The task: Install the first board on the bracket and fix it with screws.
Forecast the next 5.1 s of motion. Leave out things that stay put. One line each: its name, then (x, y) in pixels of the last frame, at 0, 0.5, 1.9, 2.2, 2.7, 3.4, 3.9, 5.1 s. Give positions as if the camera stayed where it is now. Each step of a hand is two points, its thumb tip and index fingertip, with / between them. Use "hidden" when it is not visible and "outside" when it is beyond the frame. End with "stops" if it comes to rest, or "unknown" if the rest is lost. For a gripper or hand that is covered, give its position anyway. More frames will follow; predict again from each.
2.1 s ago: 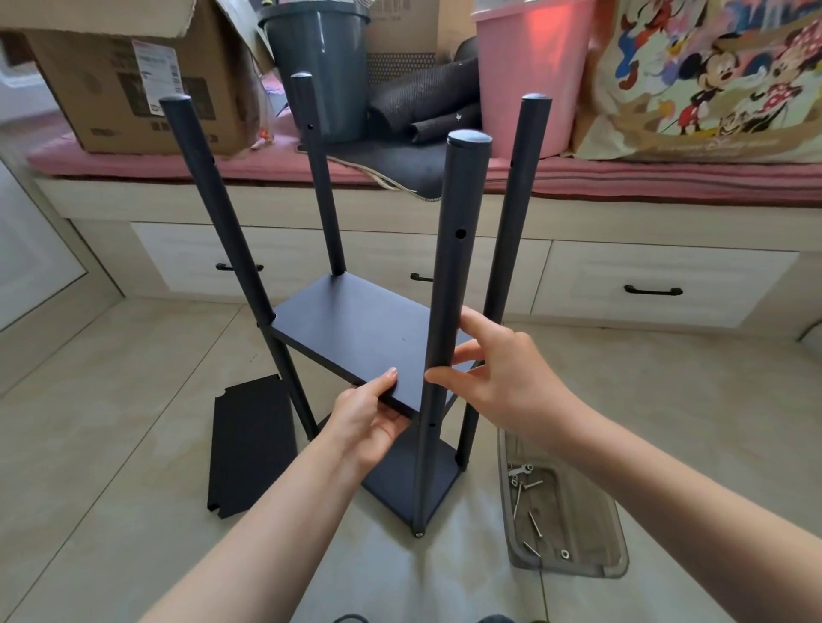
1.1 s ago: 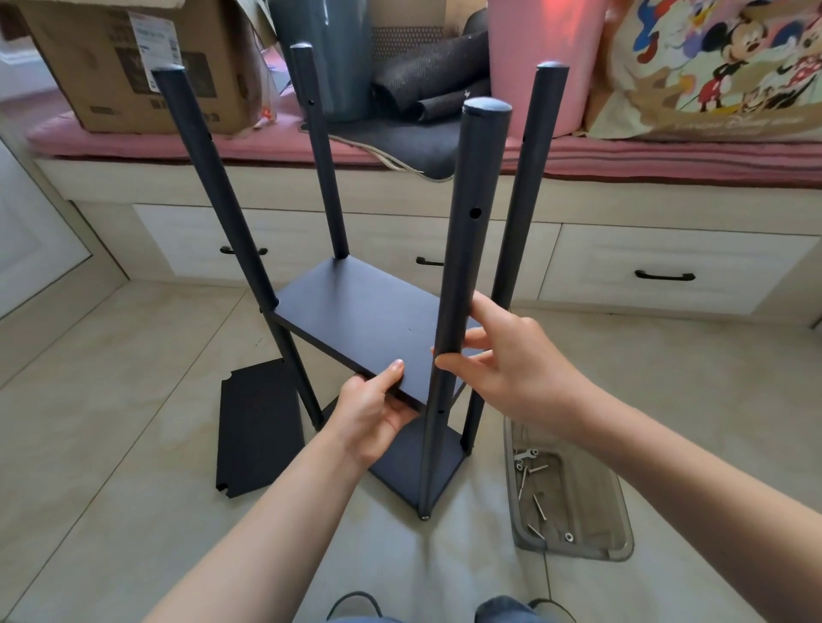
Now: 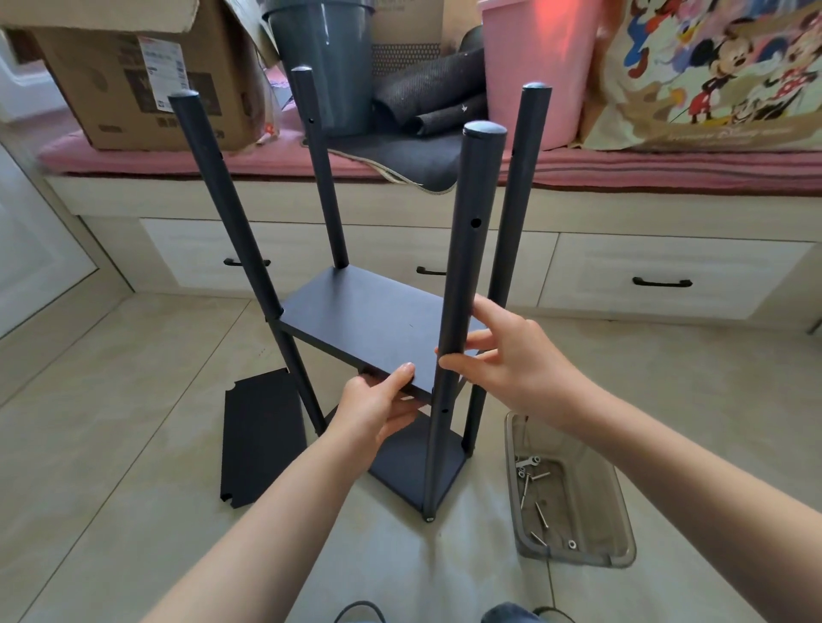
dark metal shelf rack with four poles: (375, 324) (382, 324) (426, 320) (428, 320) (425, 321) (405, 321) (399, 321) (396, 324)
silver bolt: hidden hidden hidden hidden (540, 481) (506, 396) (497, 398) (487, 397)
left hand: (412, 365)/(405, 373) (465, 414)/(454, 338) (503, 388)/(479, 347) (501, 385)/(480, 344) (502, 387)/(477, 348) (434, 364)/(415, 374) (467, 367)/(476, 376) (463, 368)/(477, 376)
right hand: (440, 359)/(434, 318) (477, 364)/(473, 384) (549, 500)/(545, 502) (550, 512)/(551, 511) (543, 490)/(547, 496) (512, 402)/(524, 416) (500, 407)/(513, 417) (480, 407)/(494, 408)

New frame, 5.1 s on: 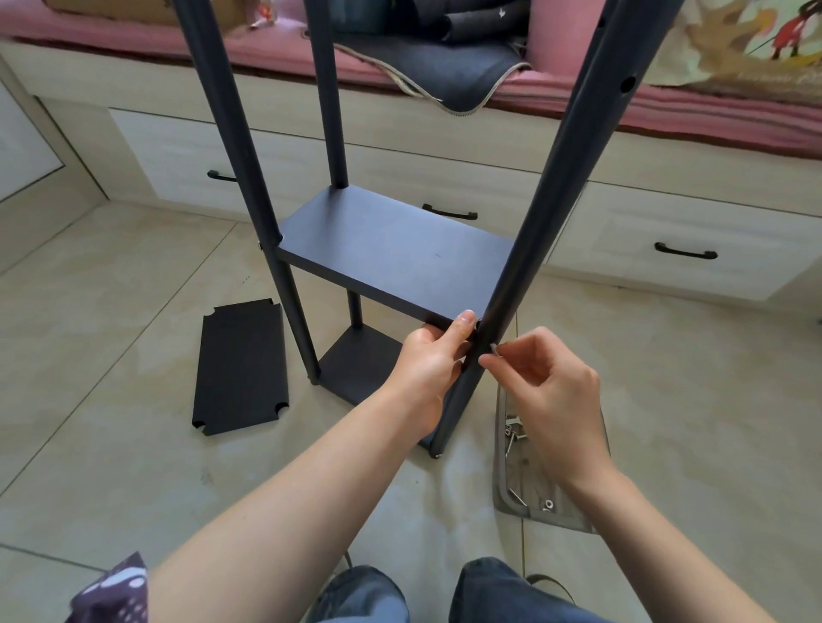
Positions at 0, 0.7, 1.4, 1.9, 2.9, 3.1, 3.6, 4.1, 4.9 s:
right hand: (484, 358)/(500, 361) (487, 360)/(497, 361) (481, 356)/(499, 365) (492, 354)/(498, 360) (484, 350)/(493, 350) (488, 355)/(494, 352) (482, 351)/(495, 355) (488, 343)/(492, 352) (484, 350)/(499, 328)

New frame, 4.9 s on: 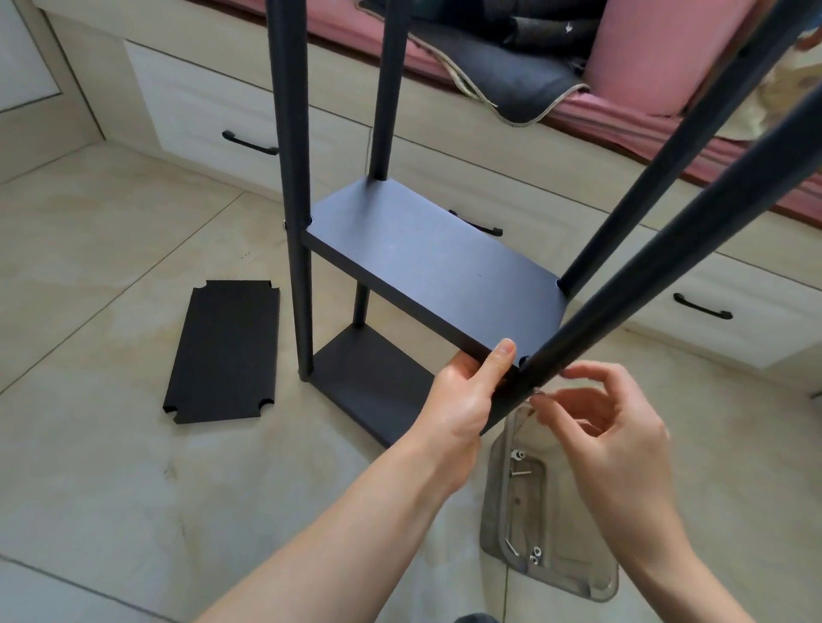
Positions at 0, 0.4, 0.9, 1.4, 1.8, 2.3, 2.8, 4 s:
dark metal shelf rack with four poles: (434, 266) (433, 260) (429, 263) (446, 285) (444, 286) (443, 287) (445, 286) (451, 281)
silver bolt: (536, 392) (536, 385) (532, 394) (562, 429) (560, 428) (557, 426) (558, 423) (551, 429)
left hand: (509, 339)/(519, 362) (517, 340)/(525, 360) (511, 339)/(521, 355) (542, 376)/(551, 391) (540, 379)/(546, 411) (537, 377)/(541, 421) (538, 370)/(541, 415) (542, 365)/(549, 410)
right hand: (531, 397)/(556, 377) (535, 394)/(550, 356) (532, 406)/(531, 360) (559, 435)/(562, 392) (568, 431)/(565, 388) (561, 427)/(564, 387) (562, 423)/(566, 386) (558, 435)/(560, 388)

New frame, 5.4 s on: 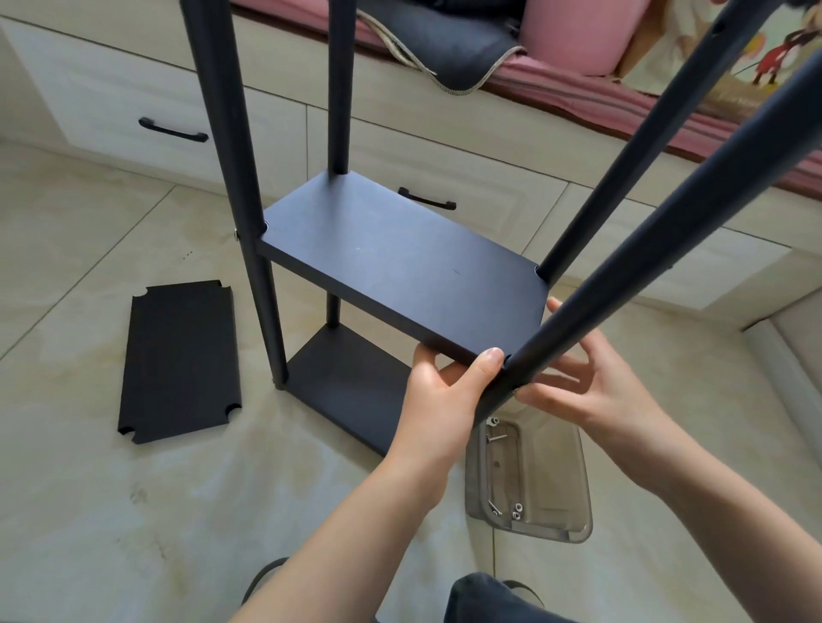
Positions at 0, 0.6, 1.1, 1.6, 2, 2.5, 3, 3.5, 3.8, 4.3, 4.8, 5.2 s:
dark metal shelf rack with four poles: (405, 263) (413, 255) (417, 254) (424, 254) (423, 261) (442, 264) (468, 267) (477, 273) (476, 274) (477, 275) (476, 277) (453, 281)
left hand: (494, 346)/(472, 339) (525, 393)/(532, 321) (528, 377)/(526, 347) (524, 376)/(530, 339) (510, 379)/(517, 347) (511, 379)/(535, 332) (515, 380)/(552, 331) (523, 383)/(558, 334) (525, 382)/(557, 334) (524, 382)/(557, 332) (526, 384)/(559, 340) (527, 398)/(527, 351)
right hand: (515, 393)/(543, 310) (518, 389)/(519, 324) (512, 297)/(493, 299) (525, 307)/(502, 316) (557, 329)/(523, 332) (528, 475)/(516, 469) (487, 487)/(478, 481) (504, 494)/(490, 487) (492, 491)/(490, 478) (482, 490)/(485, 479) (512, 473)/(508, 467) (537, 397)/(536, 411)

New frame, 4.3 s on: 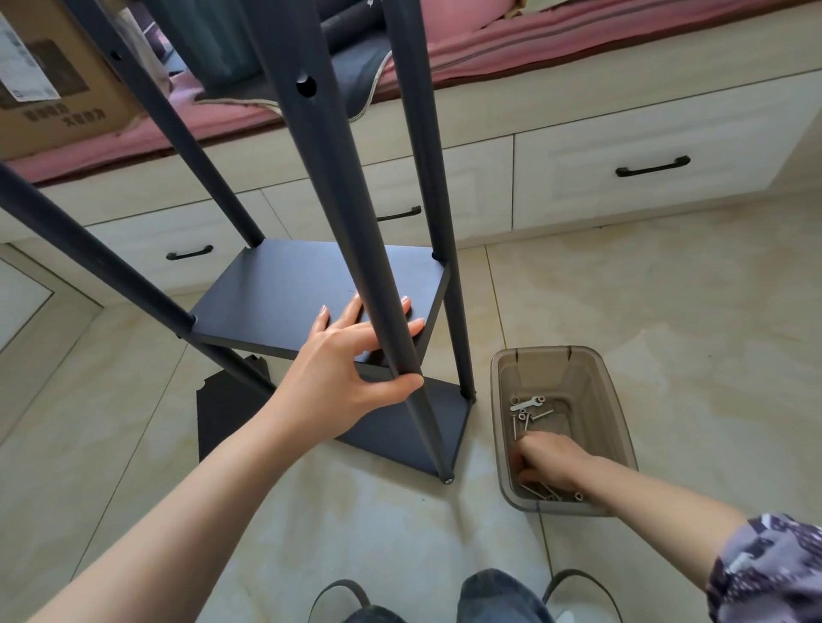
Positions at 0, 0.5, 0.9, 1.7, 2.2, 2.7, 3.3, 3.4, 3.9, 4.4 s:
dark metal shelf rack with four poles: (319, 298) (314, 301) (300, 312) (122, 340) (2, 391) outside (34, 489) (42, 493) (44, 502) (32, 502)
silver bolt: hidden hidden hidden hidden hidden hidden (25, 522) (38, 528) (24, 557) (13, 576)
small silver nut: hidden hidden (466, 398) hidden hidden hidden hidden hidden (97, 488) (95, 510)
left hand: (416, 373)/(426, 317) (417, 376)/(426, 324) (412, 390)/(408, 344) (184, 371)/(176, 338) outside outside outside/(38, 503) (6, 534)/(51, 509) outside/(32, 536) outside/(23, 552)
right hand: (518, 477)/(522, 466) (535, 454)/(529, 449) (469, 378)/(474, 393) (294, 375)/(292, 404) (183, 393)/(191, 419) (109, 416)/(130, 422) (118, 434)/(139, 433) (121, 440)/(143, 441) (92, 490)/(100, 493) (89, 509)/(85, 525)

